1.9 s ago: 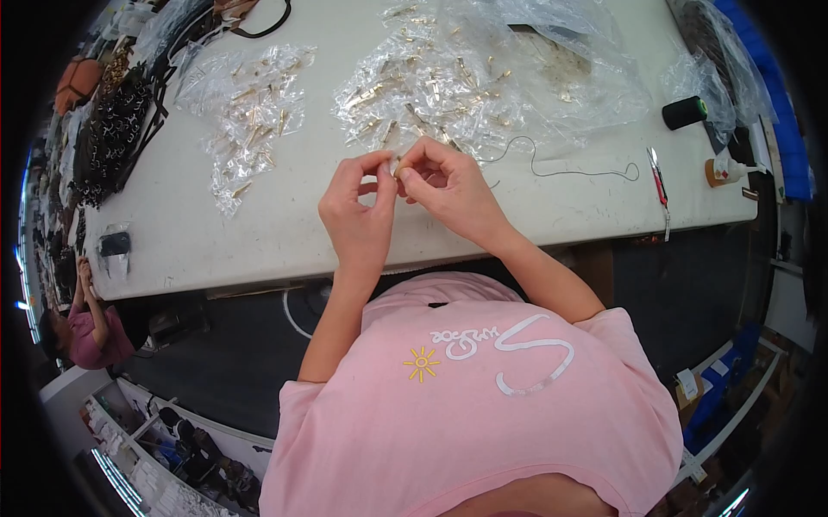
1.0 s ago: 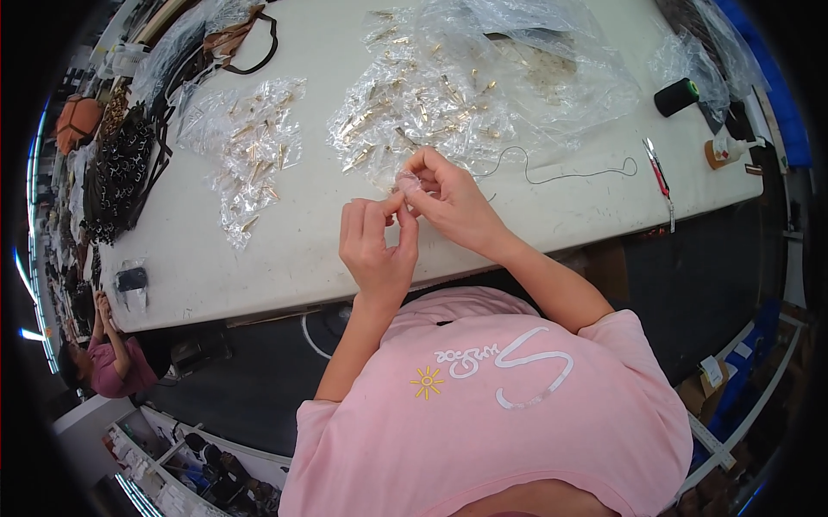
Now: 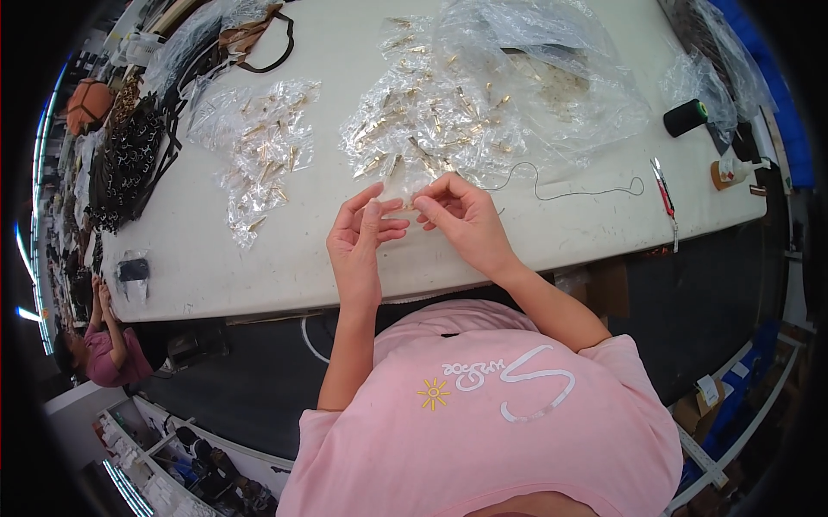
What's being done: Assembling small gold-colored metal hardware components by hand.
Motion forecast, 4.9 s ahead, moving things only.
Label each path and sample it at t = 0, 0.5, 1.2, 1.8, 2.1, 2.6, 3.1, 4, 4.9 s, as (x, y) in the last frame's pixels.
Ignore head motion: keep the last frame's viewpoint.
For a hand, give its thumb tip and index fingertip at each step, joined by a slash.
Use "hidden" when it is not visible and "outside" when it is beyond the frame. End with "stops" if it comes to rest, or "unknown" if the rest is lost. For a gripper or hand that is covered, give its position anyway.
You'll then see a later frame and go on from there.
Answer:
small clear plastic bag: (406, 199) (396, 220) (391, 221) (401, 205) (399, 211) (387, 215) (317, 218) stops
gold metal clasp piece: (411, 204) (399, 223) (387, 220) (404, 207) (397, 204) (403, 203) (403, 201) (404, 226) (397, 231)
left hand: (381, 206)/(387, 200) (390, 218)/(394, 217) (403, 226)/(394, 208) (394, 213)/(397, 210) (395, 213)/(396, 211) (382, 216)/(381, 217) (355, 228)/(340, 210) (391, 215)/(410, 202) (384, 235)/(398, 237)
right hand: (420, 207)/(415, 204) (417, 216)/(408, 209) (418, 220)/(410, 209) (426, 203)/(415, 191) (422, 209)/(411, 198) (423, 212)/(417, 199) (418, 219)/(411, 207) (416, 226)/(412, 220) (406, 215)/(397, 216)

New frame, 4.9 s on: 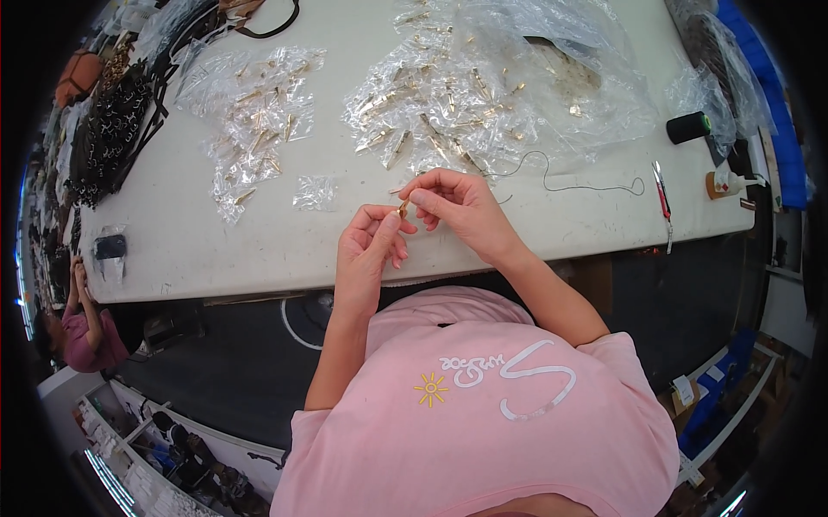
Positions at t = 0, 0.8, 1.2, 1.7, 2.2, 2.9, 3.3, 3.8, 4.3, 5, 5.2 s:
gold metal clasp piece: (402, 209) (396, 223) (359, 198) (391, 193) (402, 180) (407, 179) (409, 180) (387, 203) (387, 203) hidden hidden
tiny metal pin: (393, 193) (393, 193) (395, 185) (397, 175) (412, 177) (408, 187) (409, 190) (383, 206) (383, 206) hidden hidden
length of black thread: (554, 190) (554, 190) (554, 190) (554, 190) (554, 190) (554, 190) (554, 190) (544, 168) (574, 186) (577, 186) (580, 186)
left hand: (389, 212)/(403, 216) (388, 231)/(396, 232) (353, 212)/(364, 216) (386, 208)/(389, 212) (398, 196)/(401, 201) (401, 194)/(406, 200) (398, 197)/(404, 204) (356, 207)/(350, 191) (481, 214)/(494, 201) (463, 200)/(475, 195) (472, 201)/(479, 190)
right hand: (417, 192)/(405, 193) (398, 209)/(400, 215) (401, 187)/(401, 179) (408, 180)/(401, 173) (420, 182)/(418, 176) (419, 194)/(417, 183) (424, 196)/(422, 187) (504, 205)/(512, 203) (502, 207)/(506, 202) (498, 191)/(500, 187) (498, 190)/(503, 185)

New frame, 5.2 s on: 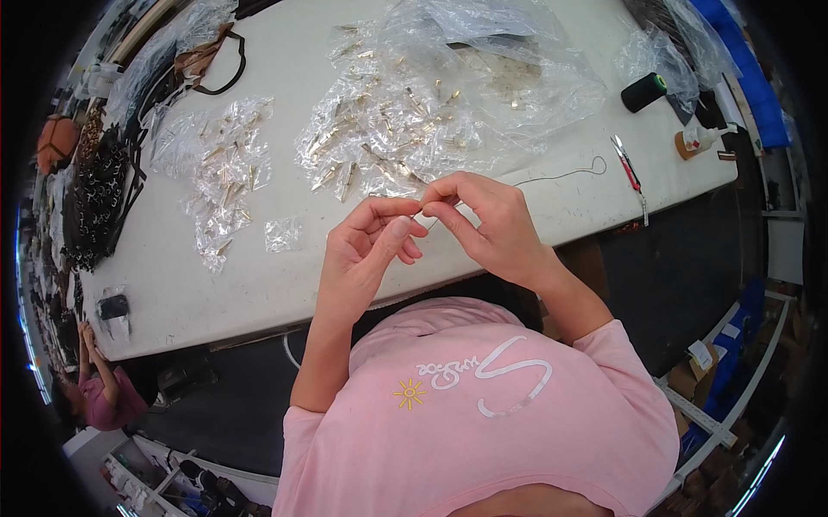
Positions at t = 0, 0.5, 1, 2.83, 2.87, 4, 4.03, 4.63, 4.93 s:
length of black thread: (521, 184) (512, 185) (519, 184) (515, 188) (515, 188) (511, 187) (511, 187) (495, 186) (505, 186)
left hand: (409, 223)/(417, 210) (401, 216)/(408, 218) (393, 227)/(401, 222) (396, 235)/(404, 232) (397, 236)/(404, 233) (397, 244)/(404, 244) (397, 244)/(404, 244) (391, 232)/(391, 224) (390, 231)/(389, 227)
right hand: (432, 207)/(437, 202) (427, 215)/(419, 202) (435, 189)/(439, 187) (418, 227)/(412, 221) (418, 228)/(413, 222) (418, 239)/(409, 233) (417, 239)/(408, 234) (411, 226)/(409, 219) (412, 225)/(408, 217)

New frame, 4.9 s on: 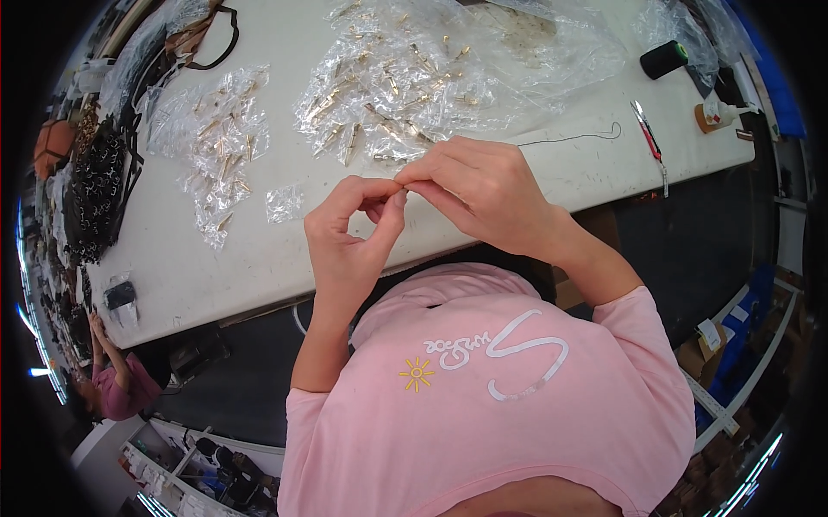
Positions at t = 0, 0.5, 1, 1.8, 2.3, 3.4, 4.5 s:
right hand: (420, 187)/(416, 178) (425, 189)/(422, 186) (427, 191)/(428, 184) (435, 181)/(438, 175) (429, 181)/(429, 175) (424, 185)/(423, 177) (423, 185)/(420, 172)

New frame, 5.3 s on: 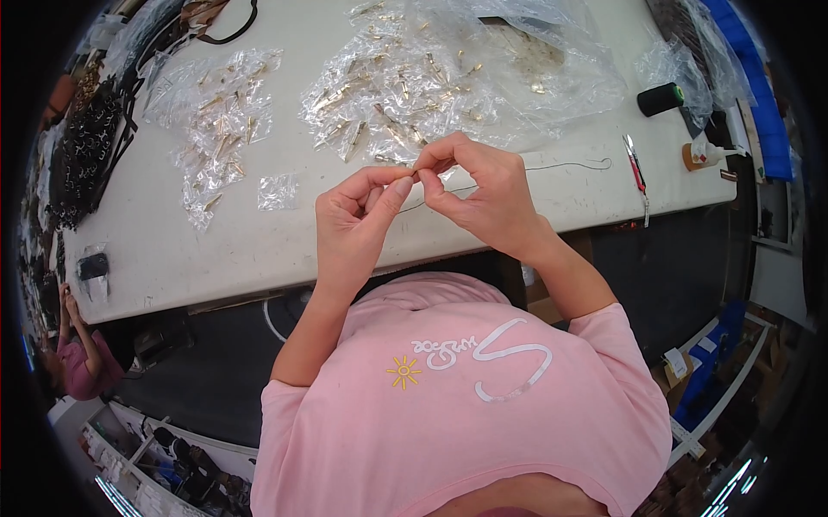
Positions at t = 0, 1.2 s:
length of black thread: (529, 168) (471, 180)
left hand: (404, 187)/(407, 176) (346, 156)/(359, 149)
right hand: (424, 178)/(428, 166) (381, 201)/(365, 172)

